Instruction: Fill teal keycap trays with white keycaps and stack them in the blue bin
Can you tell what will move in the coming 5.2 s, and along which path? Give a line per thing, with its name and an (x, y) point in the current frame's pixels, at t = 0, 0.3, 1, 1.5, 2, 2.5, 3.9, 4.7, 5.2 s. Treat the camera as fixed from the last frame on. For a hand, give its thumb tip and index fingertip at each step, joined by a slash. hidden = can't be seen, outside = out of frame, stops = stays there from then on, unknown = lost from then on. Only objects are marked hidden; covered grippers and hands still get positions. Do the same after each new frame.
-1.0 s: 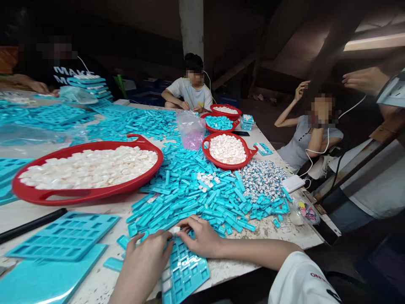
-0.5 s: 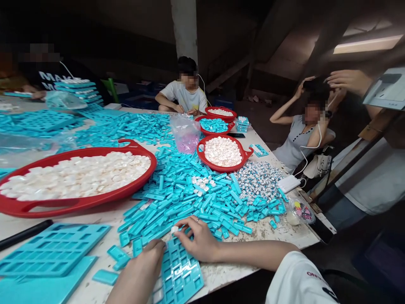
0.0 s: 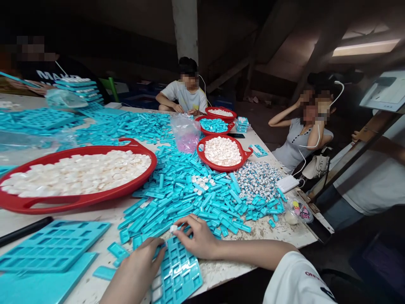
teal keycap tray: (177, 272) (176, 276) (175, 277) (174, 277) (173, 279) (173, 282) (177, 282) (176, 276) (174, 275)
white keycap: (173, 229) (174, 230) (173, 230) (171, 235) (162, 246) hidden hidden hidden hidden
left hand: (159, 245)/(164, 244) (160, 252)/(166, 244) (162, 247)/(165, 251) (162, 249)/(167, 247) (154, 266)/(166, 242) (159, 269)/(168, 241) (168, 275)/(164, 243) (162, 269)/(166, 243) (160, 264)/(157, 246)
right hand: (172, 235)/(171, 229) (175, 234)/(172, 232) (174, 232)/(173, 230) (172, 236)/(170, 234) (164, 248)/(160, 246) (163, 250)/(157, 249) (164, 252)/(159, 246) (255, 180)/(256, 175) (243, 185)/(244, 180)

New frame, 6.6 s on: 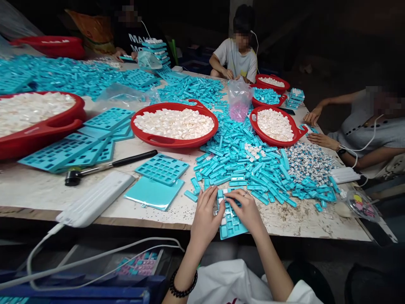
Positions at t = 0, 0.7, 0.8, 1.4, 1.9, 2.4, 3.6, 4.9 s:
white keycap: hidden hidden hidden hidden hidden (219, 192) (229, 192) (232, 195)
left hand: (222, 201)/(222, 187) (218, 197)/(218, 184) (222, 188)/(222, 177) (253, 160)/(258, 159) (233, 178)/(236, 172) (219, 195)/(220, 191) (223, 201)/(220, 192) (227, 198)/(230, 185)
right hand: (228, 198)/(223, 196) (227, 199)/(223, 197) (228, 198)/(224, 196) (229, 198)/(225, 198) (229, 199)/(223, 198) (228, 200)/(222, 197) (234, 195)/(231, 192) (237, 198)/(231, 192)

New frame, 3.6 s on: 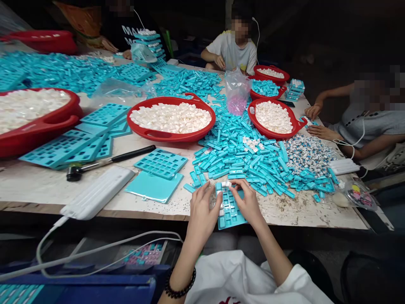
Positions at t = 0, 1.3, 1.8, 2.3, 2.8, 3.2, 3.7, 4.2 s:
left hand: (221, 193)/(219, 184) (225, 190)/(228, 178) (238, 188)/(233, 182) (238, 190)/(232, 187) (238, 191)/(231, 189) (232, 184)/(230, 186) (239, 189)/(234, 190) (237, 191)/(228, 193)
right hand: (232, 186)/(229, 184) (235, 190)/(229, 184) (236, 191)/(229, 185) (235, 192)/(229, 187) (234, 194)/(230, 193) (234, 193)/(232, 191) (236, 192)/(232, 192) (235, 194)/(232, 195)

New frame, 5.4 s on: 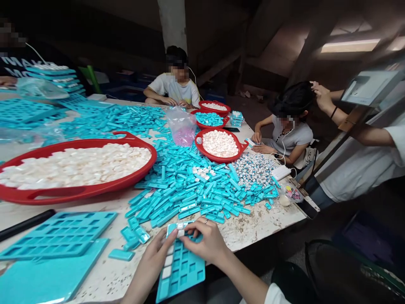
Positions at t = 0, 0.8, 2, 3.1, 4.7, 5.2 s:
teal keycap tray: (181, 266) (187, 256) (190, 254) (182, 261) (182, 256) (183, 255)
left hand: (175, 229)/(176, 225) (181, 231)/(186, 225) (184, 231)/(189, 229) (178, 233)/(184, 229) (182, 234)/(177, 236) (181, 232)/(178, 234)

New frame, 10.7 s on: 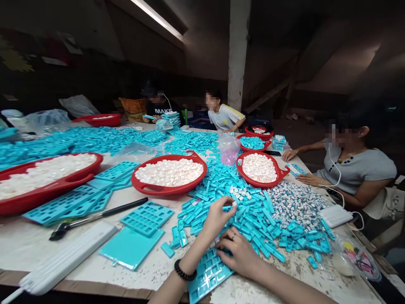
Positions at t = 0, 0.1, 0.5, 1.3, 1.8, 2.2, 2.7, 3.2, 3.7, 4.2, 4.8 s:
teal keycap tray: (209, 272) (209, 271) (210, 269) (216, 266) (216, 266) (219, 264) (217, 265) (214, 265) (211, 267) (215, 267) (218, 267)
white keycap: (234, 203) (232, 208) (234, 198) (218, 246) (218, 250) (218, 247) hidden hidden hidden hidden hidden
left hand: (236, 204)/(235, 203) (234, 208)/(234, 207) (236, 198)/(235, 198) (217, 249)/(216, 245) (218, 251)/(217, 249) (216, 250)/(217, 244) (221, 271)/(223, 245) (224, 282)/(222, 246) (224, 282)/(223, 247) (225, 280)/(224, 248) (216, 257)/(222, 245)
right hand: (218, 253)/(216, 249) (218, 253)/(216, 249) (218, 251)/(216, 248) (227, 241)/(219, 241) (224, 247)/(215, 248) (221, 249)/(217, 246) (221, 249)/(217, 247) (225, 253)/(214, 249) (228, 262)/(214, 249) (230, 261)/(217, 248) (219, 249)/(217, 249)

